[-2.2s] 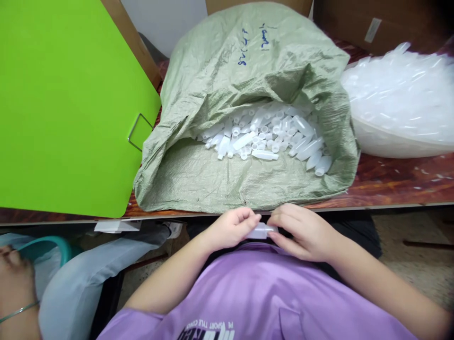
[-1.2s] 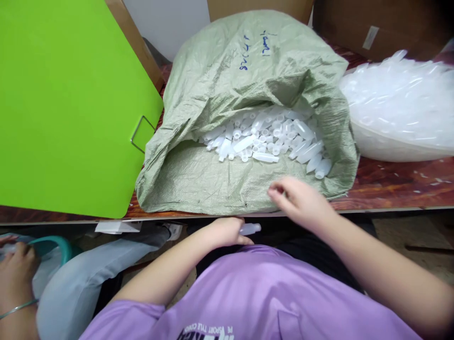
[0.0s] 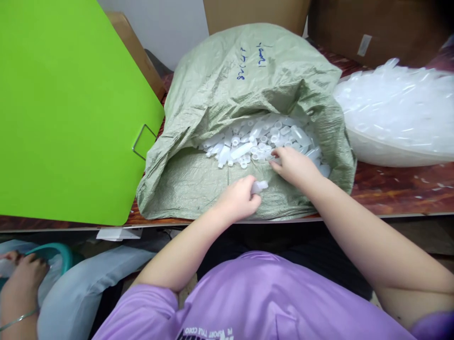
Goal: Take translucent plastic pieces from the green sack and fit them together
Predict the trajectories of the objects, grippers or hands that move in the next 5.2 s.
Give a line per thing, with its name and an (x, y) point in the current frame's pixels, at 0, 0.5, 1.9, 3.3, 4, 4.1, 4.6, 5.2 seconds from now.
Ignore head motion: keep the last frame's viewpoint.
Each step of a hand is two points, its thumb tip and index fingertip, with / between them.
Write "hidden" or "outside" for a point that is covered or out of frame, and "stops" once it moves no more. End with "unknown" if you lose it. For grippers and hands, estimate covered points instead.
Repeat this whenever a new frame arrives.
translucent plastic tube: (258, 187) (255, 207) (260, 226) (251, 232) hidden hidden hidden hidden
left hand: (255, 196)/(256, 189) (262, 217)/(262, 211) (266, 243)/(260, 237) (260, 250)/(252, 236) (243, 154)/(239, 150) (246, 160)/(245, 153) (259, 229)/(272, 231) (266, 227)/(262, 225)
right hand: (271, 163)/(271, 157) (264, 205)/(260, 200) (270, 226)/(267, 227) (282, 156)/(287, 156) (282, 161)/(280, 152) (280, 161)/(279, 150) (286, 225)/(274, 213) (276, 218)/(269, 208)

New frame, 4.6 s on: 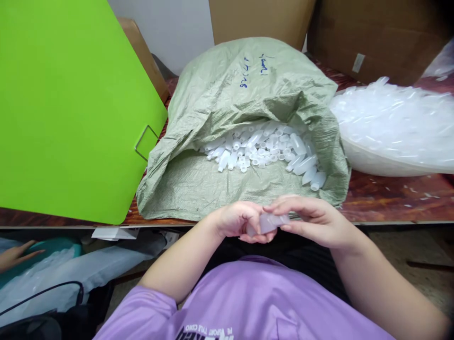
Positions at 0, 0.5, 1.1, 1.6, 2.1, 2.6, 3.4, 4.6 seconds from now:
translucent plastic tube: (270, 223) (265, 216) (264, 233) (257, 250) hidden hidden hidden hidden
bunch of translucent plastic tubes: hidden hidden hidden hidden hidden hidden (223, 159) (241, 207)
small translucent plastic cap: hidden hidden hidden hidden hidden hidden (272, 192) (257, 203)
left hand: (258, 230)/(271, 233) (264, 229)/(260, 227) (274, 257)/(261, 250) (263, 274)/(259, 267) (258, 243)/(256, 240) (234, 166)/(228, 156) (225, 168)/(222, 154) (239, 225)/(249, 205)
right hand: (284, 227)/(273, 215) (274, 221)/(268, 212) (270, 242)/(266, 228) (258, 243)/(269, 253) (268, 165)/(272, 165) (268, 165)/(270, 161) (268, 195)/(268, 189) (258, 205)/(258, 210)

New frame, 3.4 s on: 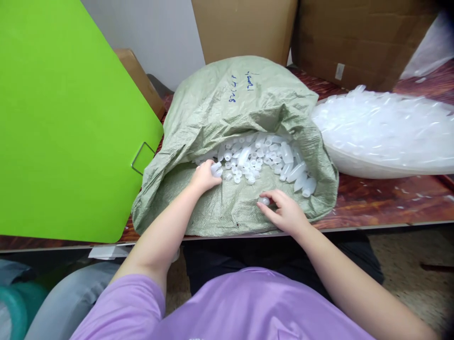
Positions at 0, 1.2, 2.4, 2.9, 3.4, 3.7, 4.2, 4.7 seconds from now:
bunch of translucent plastic tubes: (216, 170) (234, 219) (236, 215) (213, 205) (211, 202) stops
small translucent plastic cap: (264, 201) (249, 214) (240, 208) hidden hidden hidden hidden hidden
left hand: (219, 179)/(216, 166) (232, 238)/(242, 217) (229, 222)/(236, 205) (214, 198)/(219, 187) (206, 191)/(208, 185) (208, 191)/(209, 186) (205, 190)/(203, 185) (204, 192)/(203, 186)
right hand: (261, 205)/(260, 198) (249, 216)/(250, 221) (238, 208)/(240, 210) (251, 184)/(251, 179) (234, 224)/(228, 215) (234, 227)/(225, 219) (228, 221)/(229, 217) (225, 217)/(228, 228)

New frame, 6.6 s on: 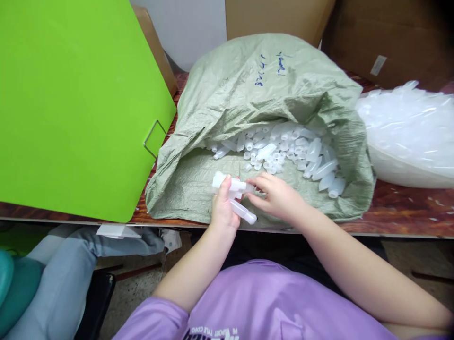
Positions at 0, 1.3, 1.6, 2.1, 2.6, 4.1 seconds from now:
bunch of translucent plastic tubes: (234, 195) (240, 200) (241, 201) (240, 201) (241, 202) (237, 199)
left hand: (228, 177)/(229, 179) (238, 183)/(239, 183) (239, 183)/(240, 183) (238, 184)/(240, 184) (237, 186)/(239, 185) (225, 180)/(235, 183)
right hand: (250, 193)/(245, 185) (252, 200)/(254, 190) (254, 198)/(256, 192) (251, 198)/(254, 195) (248, 202)/(250, 201) (251, 203)/(251, 201)

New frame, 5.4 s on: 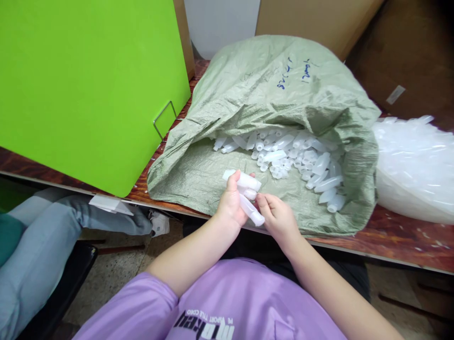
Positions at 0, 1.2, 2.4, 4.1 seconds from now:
left hand: (238, 171)/(251, 176) (238, 172)/(253, 178) (239, 172)/(251, 178) (258, 223)/(259, 222)
right hand: (257, 201)/(253, 201) (256, 205)/(253, 195) (255, 206)/(250, 195) (279, 182)/(275, 177)

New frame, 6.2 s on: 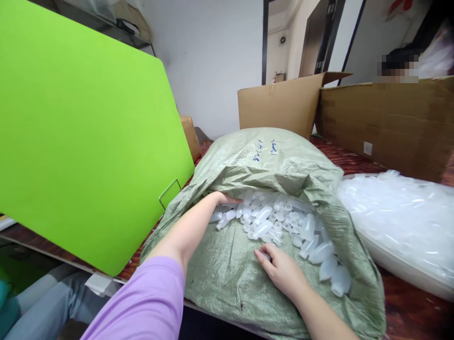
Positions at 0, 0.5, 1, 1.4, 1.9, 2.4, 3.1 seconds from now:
bunch of translucent plastic tubes: hidden hidden hidden (218, 205) (212, 214) (207, 221) (227, 266)
small translucent plastic cap: hidden hidden hidden hidden hidden (268, 254) (263, 271)
right hand: (257, 251)/(261, 260) (256, 252)/(261, 261) (258, 252)/(262, 261) (259, 252)/(263, 260) (259, 254)/(262, 260) (259, 254)/(261, 256) (255, 282)/(254, 262)

